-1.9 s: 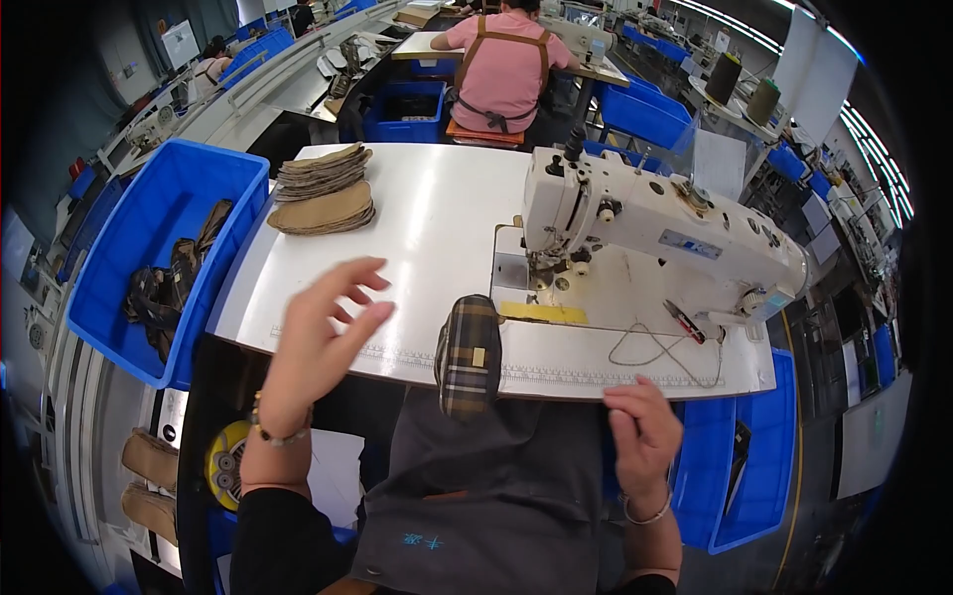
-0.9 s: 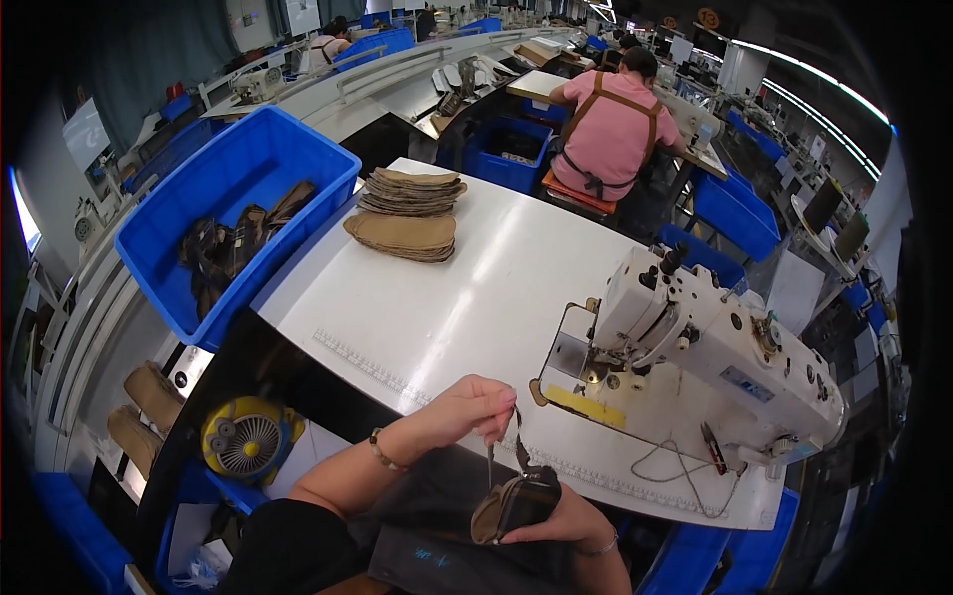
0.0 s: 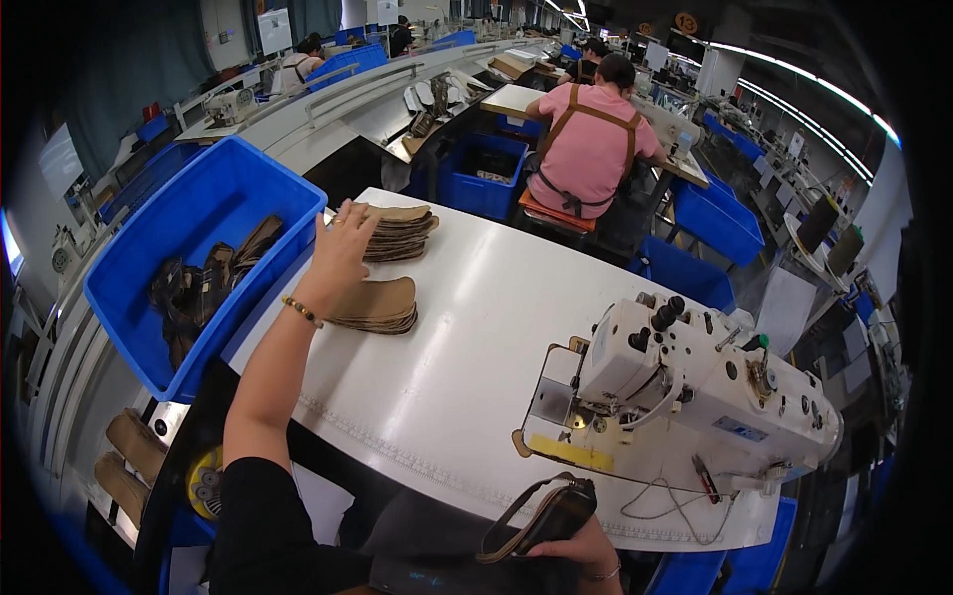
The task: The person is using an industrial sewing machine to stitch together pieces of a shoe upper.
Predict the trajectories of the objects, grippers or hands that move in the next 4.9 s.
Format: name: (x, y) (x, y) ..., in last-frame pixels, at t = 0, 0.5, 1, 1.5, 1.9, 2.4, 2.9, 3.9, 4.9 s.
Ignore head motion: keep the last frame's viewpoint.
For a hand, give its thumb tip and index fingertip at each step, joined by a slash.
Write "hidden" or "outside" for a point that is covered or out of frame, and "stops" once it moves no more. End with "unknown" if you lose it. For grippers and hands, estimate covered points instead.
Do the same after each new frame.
dark plaid fabric shoe upper: (549, 516) (552, 519) (548, 512) (548, 512) (546, 512) (543, 513) (545, 511) (544, 513) (480, 536)
thick stack of tan fabric pieces: (390, 232) (368, 246) (358, 267) (360, 261) (367, 255) stops
stack of tan fabric pieces: (365, 305) (365, 305) (365, 305) (365, 305) (365, 305) (366, 332) (373, 303) stops
single tan oval fabric piece: hidden hidden hidden hidden hidden hidden (371, 293) (524, 435) (524, 435)
left hand: (368, 260)/(378, 221) (368, 262)/(370, 236) (362, 306)/(344, 255) (355, 295)/(360, 248) (364, 293)/(374, 237) (377, 349)/(362, 320) (389, 312)/(384, 304) (538, 471)/(534, 459) (506, 510)/(507, 510)
right hand: (528, 555)/(537, 504) (528, 557)/(541, 511) (525, 552)/(537, 496) (525, 553)/(538, 495) (523, 552)/(534, 496) (521, 552)/(533, 497) (522, 550)/(533, 496) (518, 545)/(530, 495) (509, 555)/(524, 549)

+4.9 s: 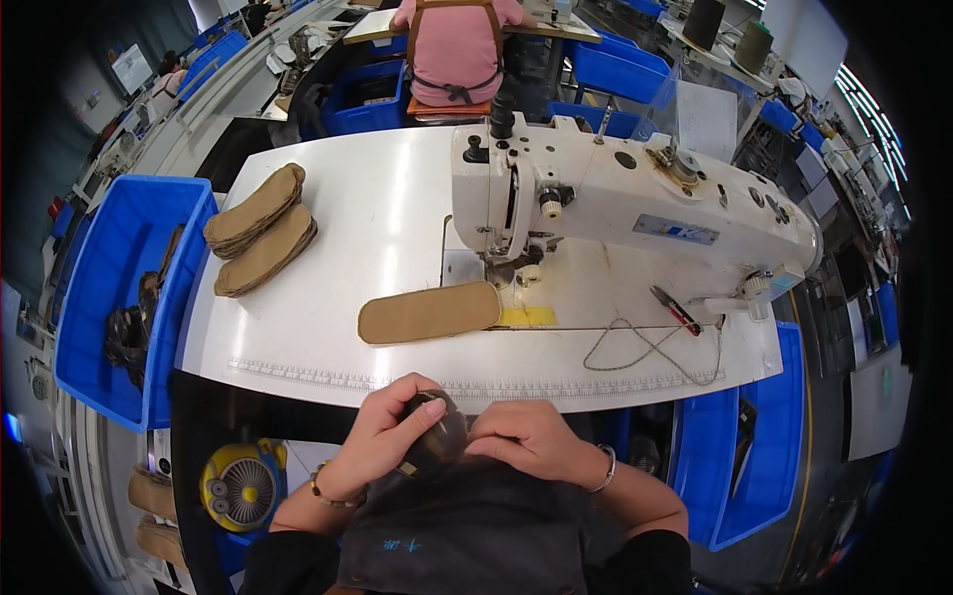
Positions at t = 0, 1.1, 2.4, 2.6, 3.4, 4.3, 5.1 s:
dark plaid fabric shoe upper: (433, 437) (421, 319) (412, 318) (413, 316) (420, 292) (419, 287) (414, 279)
single tan oval fabric piece: (429, 312) (421, 305) (412, 298) (414, 295) hidden hidden hidden
left hand: (436, 398)/(443, 399) (474, 284)/(478, 277) (467, 292)/(467, 290) (469, 293)/(467, 286) (472, 261)/(483, 245) (459, 251)/(465, 236) (473, 280)/(477, 270)
right hand: (471, 449)/(487, 439) (492, 341)/(487, 332) unknown

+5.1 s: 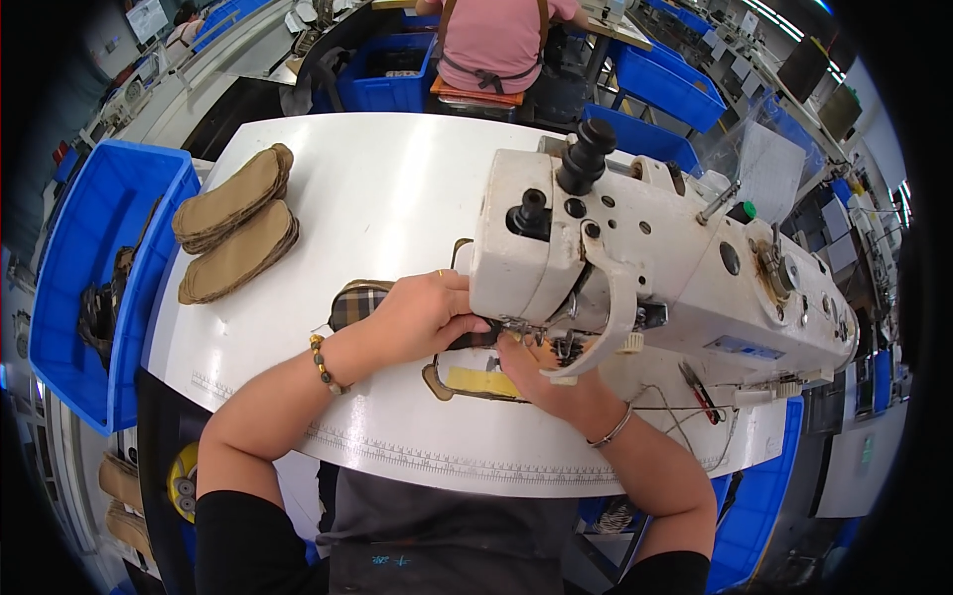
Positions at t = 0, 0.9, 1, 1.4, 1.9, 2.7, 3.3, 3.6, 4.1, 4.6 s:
dark plaid fabric shoe upper: (410, 314) (408, 316) (408, 316) (408, 320) (411, 331) (413, 368) (418, 386) (423, 392) (434, 397) (452, 406)
left hand: (482, 328)/(488, 316) (479, 334)/(473, 321) (480, 335)/(476, 319) (476, 343)/(481, 320) (484, 332)/(491, 308) (485, 321)/(491, 300) (477, 321)/(478, 299) (476, 330)/(474, 301) (485, 325)/(487, 298) (489, 322)/(493, 298)
right hand: (518, 350)/(509, 345) (507, 355)/(500, 341) (508, 358)/(499, 342) (520, 368)/(508, 345) (514, 365)/(504, 346) (514, 370)/(501, 352) (483, 403)/(472, 384) (486, 393)/(486, 378) (496, 397)/(491, 382) (503, 392)/(491, 369)

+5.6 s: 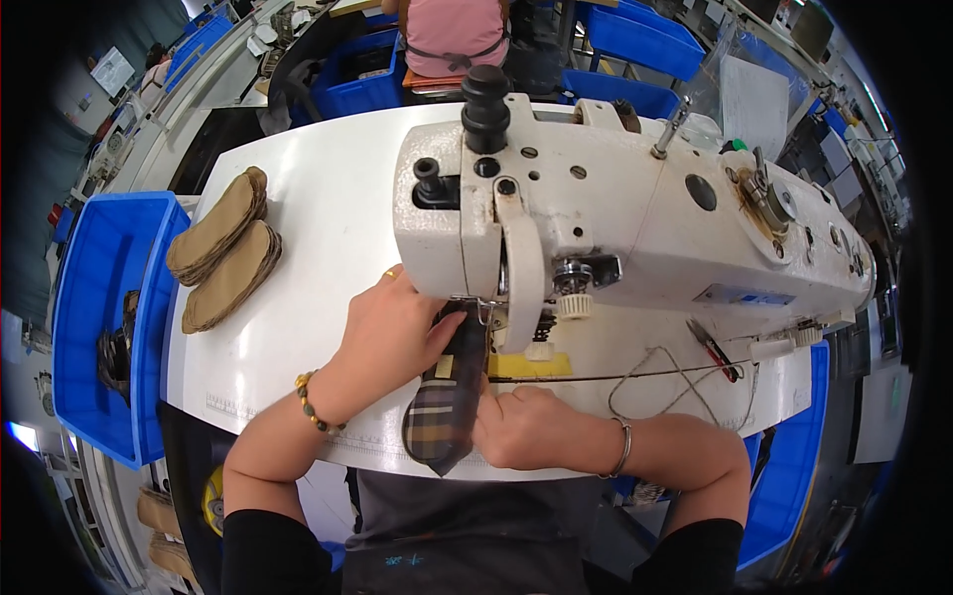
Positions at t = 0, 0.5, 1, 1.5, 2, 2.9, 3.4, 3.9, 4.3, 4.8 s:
dark plaid fabric shoe upper: (448, 387) (456, 384) (458, 365) (459, 354) (459, 354) (458, 354) (459, 326) (459, 323) (462, 312) (467, 315)
left hand: (445, 326)/(451, 307) (459, 383)/(480, 350) (449, 372)/(467, 336) (434, 422)/(473, 374) (441, 412)/(467, 369) (459, 415)/(475, 383) (461, 386)/(476, 352) (460, 386)/(479, 358) (454, 355)/(479, 327) (447, 345)/(465, 323)
right hand: (488, 426)/(497, 409) (479, 427)/(498, 406) (482, 405)/(501, 394) (491, 423)/(500, 412) (489, 431)/(489, 416) (483, 440)/(495, 434) (487, 409)/(493, 396) (487, 410)/(488, 394) (486, 376)/(484, 359) (506, 348)/(503, 342)

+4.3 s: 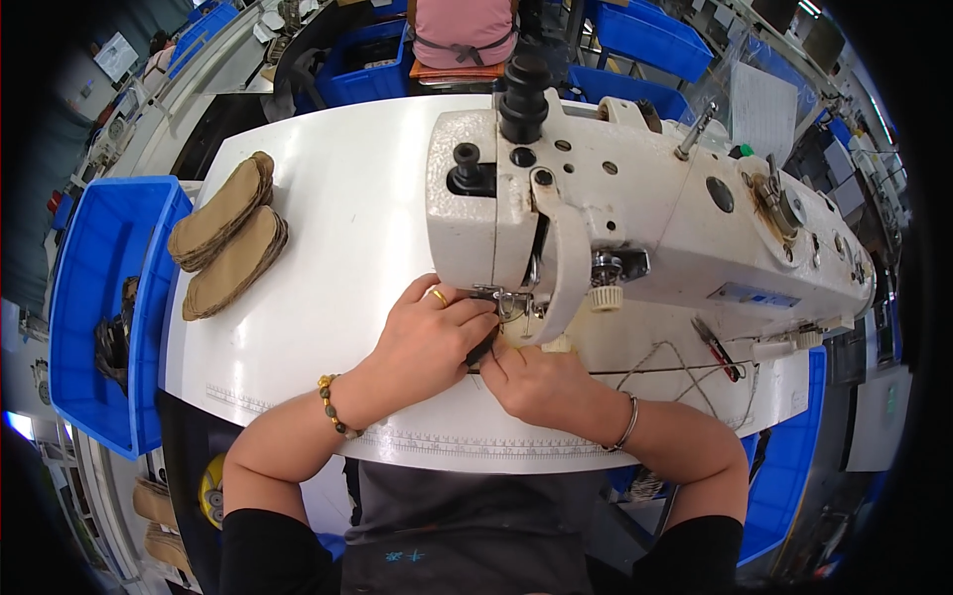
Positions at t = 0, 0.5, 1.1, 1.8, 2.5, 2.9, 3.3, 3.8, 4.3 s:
left hand: (462, 346)/(488, 319) (456, 337)/(476, 314) (444, 315)/(459, 264) (441, 352)/(470, 324) (476, 360)/(487, 337) (467, 352)/(478, 337) (473, 354)/(484, 338) (473, 328)/(485, 314) (473, 331)/(482, 314)
right hand: (494, 368)/(492, 352) (514, 340)/(512, 335) (516, 344)/(510, 337) (511, 347)/(511, 339) (507, 349)/(507, 346) (504, 374)/(501, 358) (503, 376)/(496, 350) (510, 367)/(495, 331) (507, 367)/(493, 335)

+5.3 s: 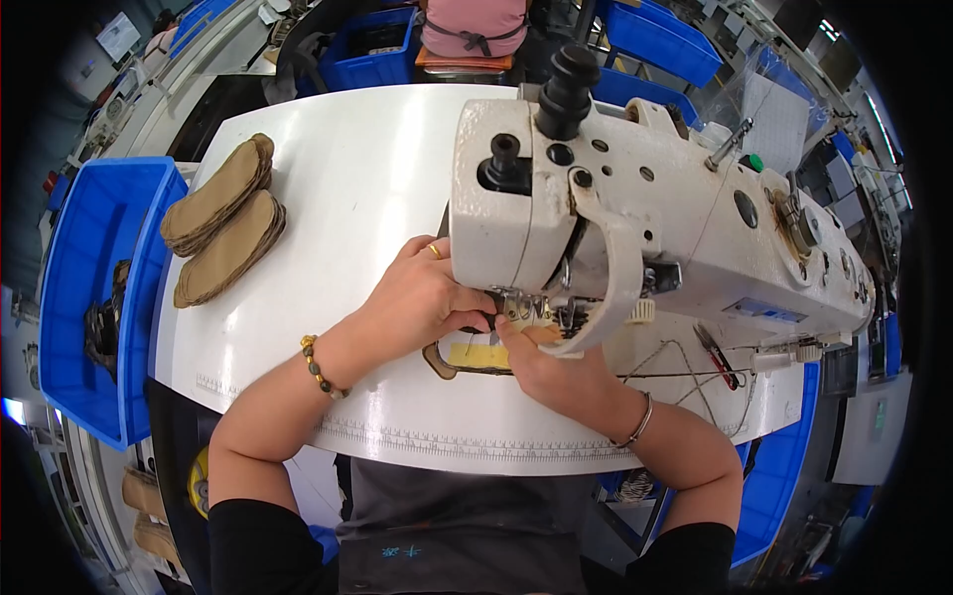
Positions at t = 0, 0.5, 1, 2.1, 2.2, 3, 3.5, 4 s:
dark plaid fabric shoe upper: (465, 275) (452, 246) (444, 232) (415, 256) (415, 255) (407, 262) (403, 272) (406, 282)
left hand: (482, 332)/(489, 312) (487, 312)/(489, 287) (489, 299)/(487, 268) (478, 299)/(488, 271) (479, 301)/(488, 272) (482, 297)/(489, 272) (484, 293)/(491, 269) (475, 323)/(479, 303)
right hand: (518, 342)/(506, 324) (526, 336)/(507, 316) (525, 338)/(508, 316) (512, 352)/(493, 322) (511, 353)/(491, 325) (508, 357)/(487, 326) (508, 354)/(491, 325) (516, 354)/(497, 322)

